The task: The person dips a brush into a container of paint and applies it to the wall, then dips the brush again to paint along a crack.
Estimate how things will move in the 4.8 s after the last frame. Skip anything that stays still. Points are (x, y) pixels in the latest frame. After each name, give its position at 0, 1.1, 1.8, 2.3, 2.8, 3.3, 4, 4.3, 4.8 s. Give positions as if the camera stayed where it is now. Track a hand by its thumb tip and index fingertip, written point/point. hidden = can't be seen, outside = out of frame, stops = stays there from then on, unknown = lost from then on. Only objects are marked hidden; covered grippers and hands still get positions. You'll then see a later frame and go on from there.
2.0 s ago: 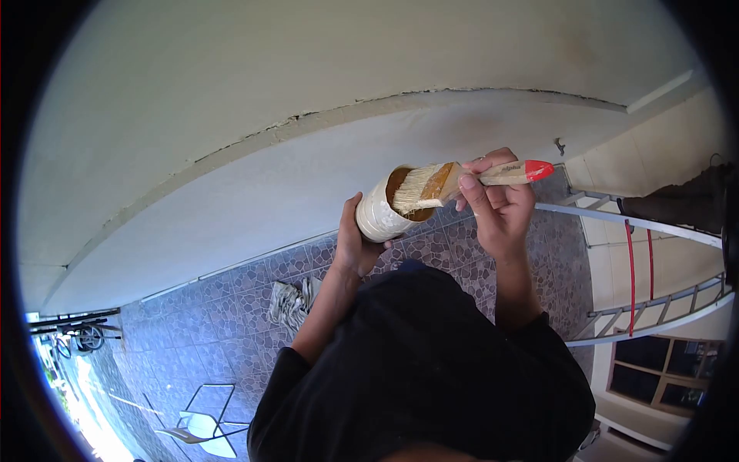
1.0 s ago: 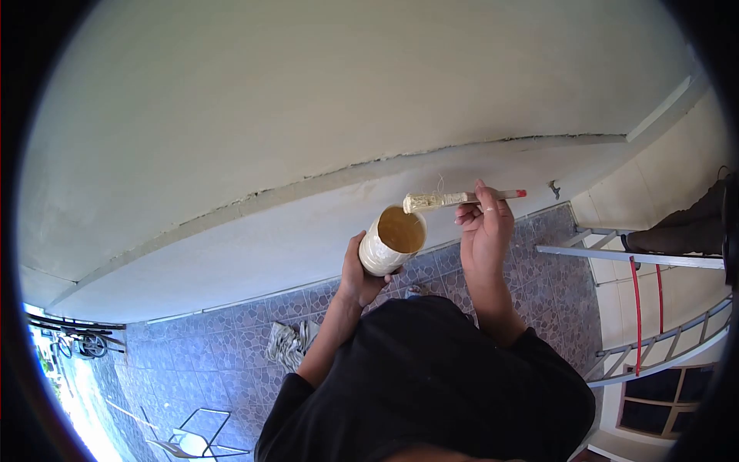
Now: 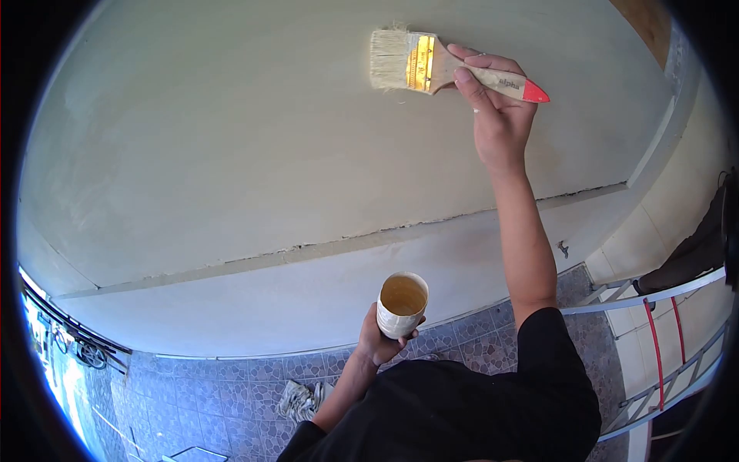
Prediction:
paintbrush with red-tipped wooden handle: (448, 68) (565, 106) (543, 96) (478, 77) (206, 163) (548, 105) (500, 115) (404, 134) (558, 56)
cream plastic paint container: (402, 305) (407, 313) (373, 306) (364, 314) (343, 336) (390, 311) (385, 322) (382, 326) (404, 311)
left hand: (381, 299)/(412, 299) (390, 306)/(421, 305) (361, 302)/(388, 299) (354, 312)/(379, 307) (329, 332)/(356, 328) (380, 305)/(409, 306) (376, 314)/(404, 316) (373, 317)/(402, 320) (396, 303)/(424, 308)
right hand: (464, 74)/(468, 57) (580, 118)/(583, 110) (558, 103)/(560, 96) (470, 91)/(470, 77) (203, 208)/(198, 194) (558, 108)/(559, 103) (489, 135)/(493, 120) (398, 157)/(400, 147) (566, 55)/(565, 50)

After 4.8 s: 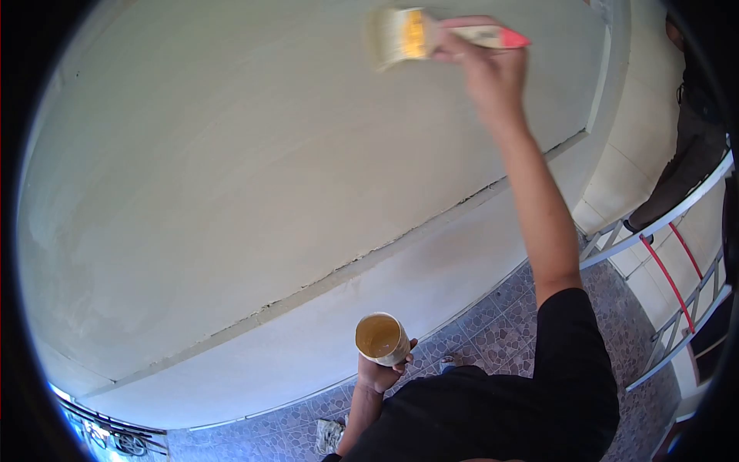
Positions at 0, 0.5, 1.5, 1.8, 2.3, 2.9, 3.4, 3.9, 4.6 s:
paintbrush with red-tipped wooden handle: (436, 36) (402, 21) (447, 22) (512, 9) (138, 183) (530, 82) (223, 188) (183, 247) (530, 122)
cream plastic paint container: (382, 338) (376, 347) (381, 347) (381, 349) (373, 357) (385, 346) (346, 373) (324, 392) (355, 382)
left hand: (372, 333)/(400, 330) (363, 341)/(393, 338) (369, 340)/(398, 337) (369, 342)/(398, 340) (363, 351)/(393, 348) (375, 339)/(404, 336) (332, 367)/(361, 360) (311, 386)/(337, 379) (342, 374)/(373, 361)
right hand: (444, 31)/(443, 25) (395, 30)/(395, 25) (460, 15)/(460, 10) (508, 2)/(509, 1) (153, 189)/(148, 193) (535, 79)/(535, 77) (229, 214)/(206, 204) (190, 251)/(188, 252) (528, 120)/(531, 116)

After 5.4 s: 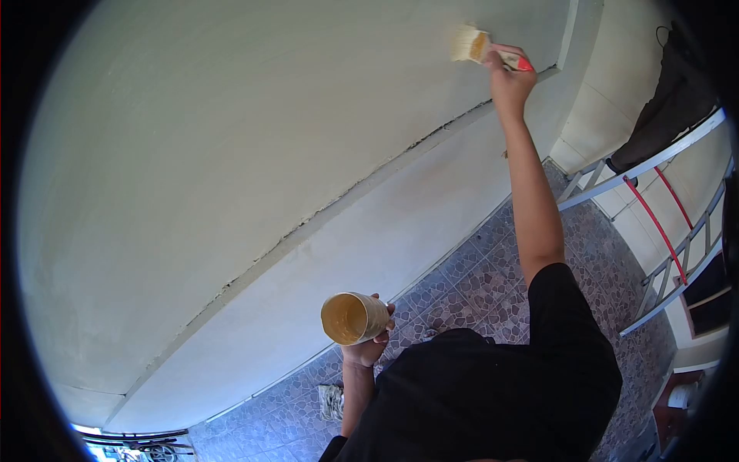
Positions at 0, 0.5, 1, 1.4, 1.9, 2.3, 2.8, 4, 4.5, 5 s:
paintbrush with red-tipped wooden handle: (490, 51) (381, 107) (507, 66) (378, 147) (453, 123) (495, 107) (343, 224) (251, 258) (384, 156) (274, 241)
cream plastic paint container: (352, 319) (367, 303) (372, 304) (373, 307) (373, 315) (371, 324) (361, 330) (339, 357) (330, 363) (330, 354)
left hand: (342, 309)/(374, 295) (355, 292)/(386, 281) (359, 294)/(392, 283) (360, 298)/(393, 286) (362, 304)/(394, 290) (362, 313)/(389, 298) (352, 320)/(380, 303) (325, 349)/(353, 330) (313, 356)/(342, 336) (319, 342)/(346, 325)
right hand: (491, 52)/(491, 48) (386, 112)/(388, 110) (508, 67)/(508, 66) (375, 164)/(374, 158) (453, 129)/(456, 126) (503, 101)/(502, 108) (348, 218)/(354, 222) (250, 257)/(265, 255) (373, 146)/(386, 158) (269, 241)/(281, 247)

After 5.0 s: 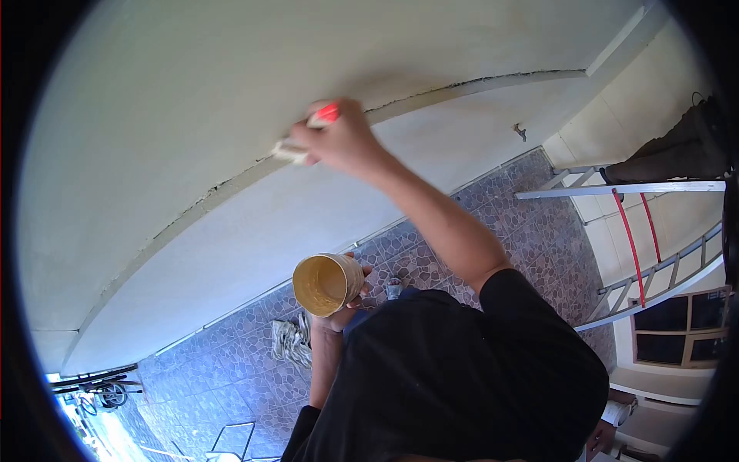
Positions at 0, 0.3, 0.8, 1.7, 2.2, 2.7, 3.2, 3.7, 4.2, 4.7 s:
paintbrush with red-tipped wooden handle: (304, 134) (450, 94) (340, 129) (513, 79) (505, 80) (505, 80) (442, 104) (489, 99) (472, 110) (361, 159)
cream plastic paint container: (327, 284) (328, 286) (346, 277) (354, 273) (352, 275) (350, 280) (349, 278) (340, 285) (334, 285) (329, 277)
left hand: (316, 269)/(349, 252) (316, 271)/(348, 256) (337, 261)/(369, 250) (344, 255)/(380, 246) (343, 256)/(377, 246) (342, 260)/(376, 251) (342, 263)/(375, 253) (331, 268)/(365, 256) (324, 269)/(356, 256) (320, 262)/(355, 245)
right hand: (298, 132)/(310, 142) (450, 79)/(450, 84) (345, 124)/(360, 133) (512, 70)/(513, 81) (501, 66)/(503, 81) (510, 71)/(508, 76) (443, 97)/(441, 108) (492, 91)/(487, 99) (474, 105)/(470, 115) (367, 152)/(367, 164)

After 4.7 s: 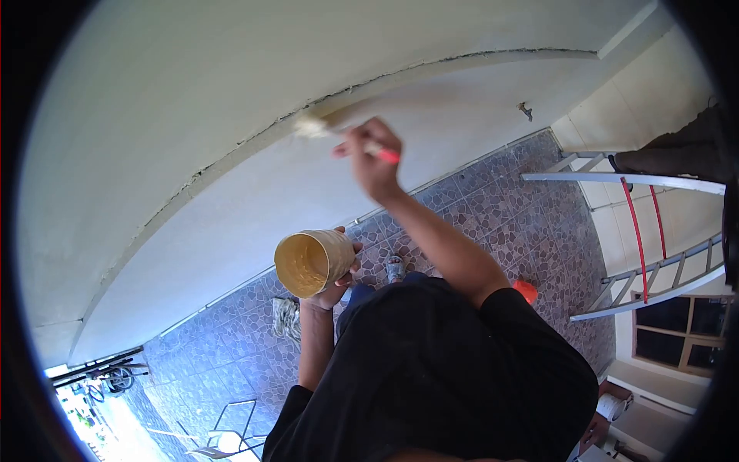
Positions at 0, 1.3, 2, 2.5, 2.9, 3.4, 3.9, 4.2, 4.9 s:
paintbrush with red-tipped wooden handle: (344, 137) (437, 140) (271, 289) (255, 312) (260, 311) (262, 317) (241, 324) (266, 330) (411, 292)
cream plastic paint container: (313, 261) (282, 326) (229, 404) (228, 409) (230, 406) (232, 407) (233, 408) (237, 398) (261, 369)
left hand: (303, 246)/(341, 228) (278, 308)/(296, 282) (220, 397)/(228, 373) (218, 401)/(224, 380) (219, 399)/(228, 376) (222, 400)/(232, 380) (223, 400)/(233, 381) (225, 392)/(238, 373) (248, 359)/(272, 344)
right hand: (349, 131)/(351, 143) (445, 136)/(445, 146) (276, 284)/(280, 291) (258, 306)/(263, 313) (262, 307)/(265, 312) (264, 314)/(269, 319) (241, 319)/(248, 326) (269, 325)/(274, 331) (434, 298)/(427, 295)

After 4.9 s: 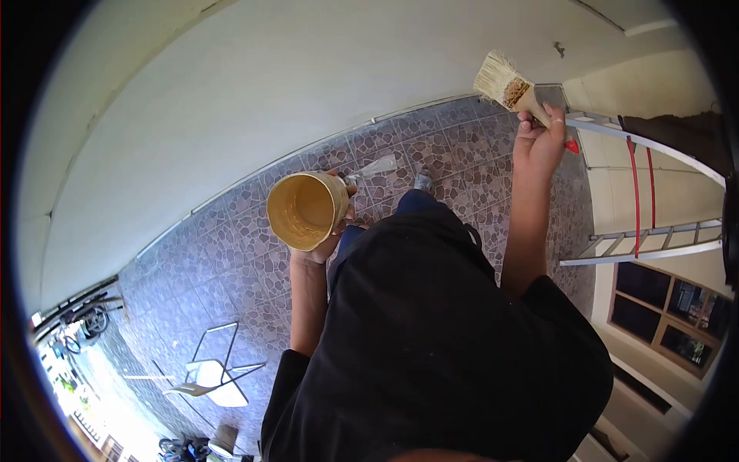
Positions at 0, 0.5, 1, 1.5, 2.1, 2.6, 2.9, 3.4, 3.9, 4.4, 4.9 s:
paintbrush with red-tipped wooden handle: (527, 102) (563, 100) (549, 78) (548, 53) (563, 77) (559, 80) (559, 79) (564, 87) (552, 84) (546, 81) (538, 79)
cream plastic paint container: (308, 209) (411, 136) (463, 106) (477, 77) (465, 88) (461, 92) (466, 87) (473, 90) (466, 99) stops
left hand: (294, 191)/(332, 171) (405, 116)/(435, 109) (451, 90)/(467, 89) (445, 62)/(467, 59) (430, 57)/(457, 59) (426, 72)/(452, 71) (434, 72)/(461, 71) (443, 73)/(468, 77) (439, 67)/(463, 70) (441, 61)/(463, 63) (437, 60)/(462, 61)
right hand: (551, 106)/(542, 105) (579, 104)/(574, 105) (564, 78)/(559, 79) (565, 55)/(558, 55) (573, 73)/(575, 85) (561, 80)/(575, 90) (561, 79)/(575, 89) (557, 84)/(573, 89) (540, 83)/(554, 76) (544, 94)/(551, 74) (538, 92)/(543, 75)

